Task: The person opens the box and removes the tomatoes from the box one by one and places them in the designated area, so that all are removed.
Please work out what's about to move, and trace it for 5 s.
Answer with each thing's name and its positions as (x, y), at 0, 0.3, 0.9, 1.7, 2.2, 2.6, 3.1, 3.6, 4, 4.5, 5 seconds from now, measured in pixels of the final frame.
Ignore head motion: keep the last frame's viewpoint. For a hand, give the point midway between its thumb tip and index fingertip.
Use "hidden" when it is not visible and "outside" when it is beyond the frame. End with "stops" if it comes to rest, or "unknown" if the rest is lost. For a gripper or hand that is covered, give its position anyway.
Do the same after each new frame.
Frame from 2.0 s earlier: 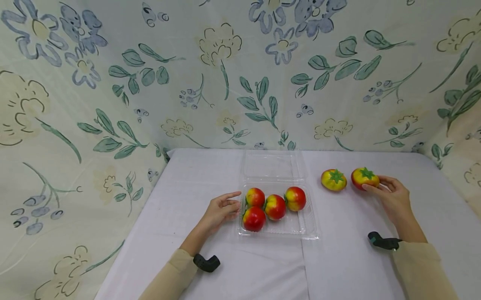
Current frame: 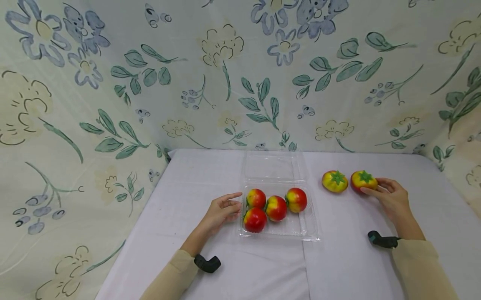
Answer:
right hand: (373, 182) (373, 182) (374, 183) (379, 182) (386, 179) (385, 174) (375, 174) (363, 175) (350, 178) (334, 182) (313, 187)

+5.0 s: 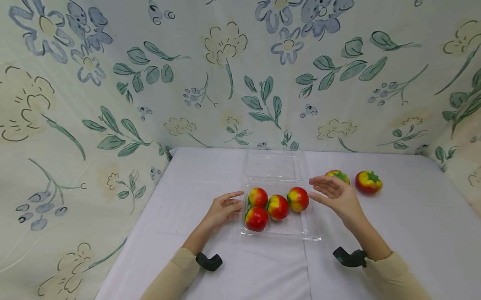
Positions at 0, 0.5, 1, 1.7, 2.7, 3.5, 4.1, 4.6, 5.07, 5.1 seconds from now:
right hand: (316, 186) (299, 193) (285, 201) (268, 211) (258, 219) stops

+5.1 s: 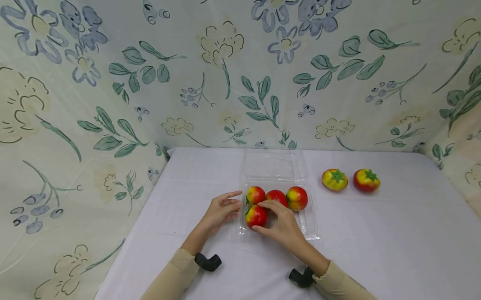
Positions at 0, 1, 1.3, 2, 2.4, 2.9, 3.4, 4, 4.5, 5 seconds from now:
red and yellow tomato: (256, 217) (257, 217) (257, 217) (260, 217) (261, 212) (268, 209) (272, 208) (279, 205) (291, 201) (302, 198)
right hand: (259, 217) (261, 218) (262, 218) (266, 218) (269, 214) (277, 212) (282, 211) (290, 208) (302, 203) (314, 200)

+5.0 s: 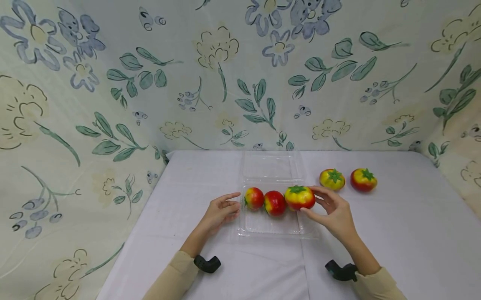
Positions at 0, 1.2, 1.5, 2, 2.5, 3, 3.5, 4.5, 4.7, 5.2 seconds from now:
red and yellow tomato: (300, 197) (325, 194) (330, 194) (338, 194) (344, 194) (354, 194) (363, 195) (378, 195) (381, 195) (387, 194)
right hand: (311, 199) (338, 196) (343, 196) (351, 196) (357, 195) (368, 194) (378, 196) (392, 196) (395, 195) (401, 196)

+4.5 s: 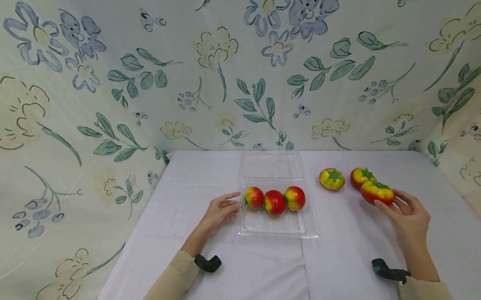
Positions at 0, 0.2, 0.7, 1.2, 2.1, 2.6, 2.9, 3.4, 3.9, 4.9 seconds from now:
red and yellow tomato: (377, 193) (381, 193) (386, 193) (391, 192) (396, 184) (395, 183) (395, 182) (393, 181) stops
right hand: (392, 194) (395, 193) (400, 194) (405, 193) (410, 185) (409, 183) (409, 182) (408, 180) (407, 180) (404, 180)

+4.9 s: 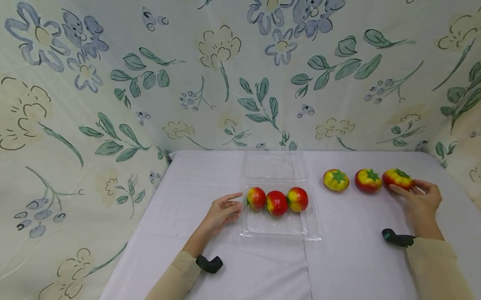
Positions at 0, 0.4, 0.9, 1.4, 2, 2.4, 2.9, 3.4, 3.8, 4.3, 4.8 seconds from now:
right hand: (411, 181) (411, 182) (411, 185) (419, 185) (418, 182) (407, 182) (392, 183) (376, 183) (363, 184) (344, 186) (328, 189)

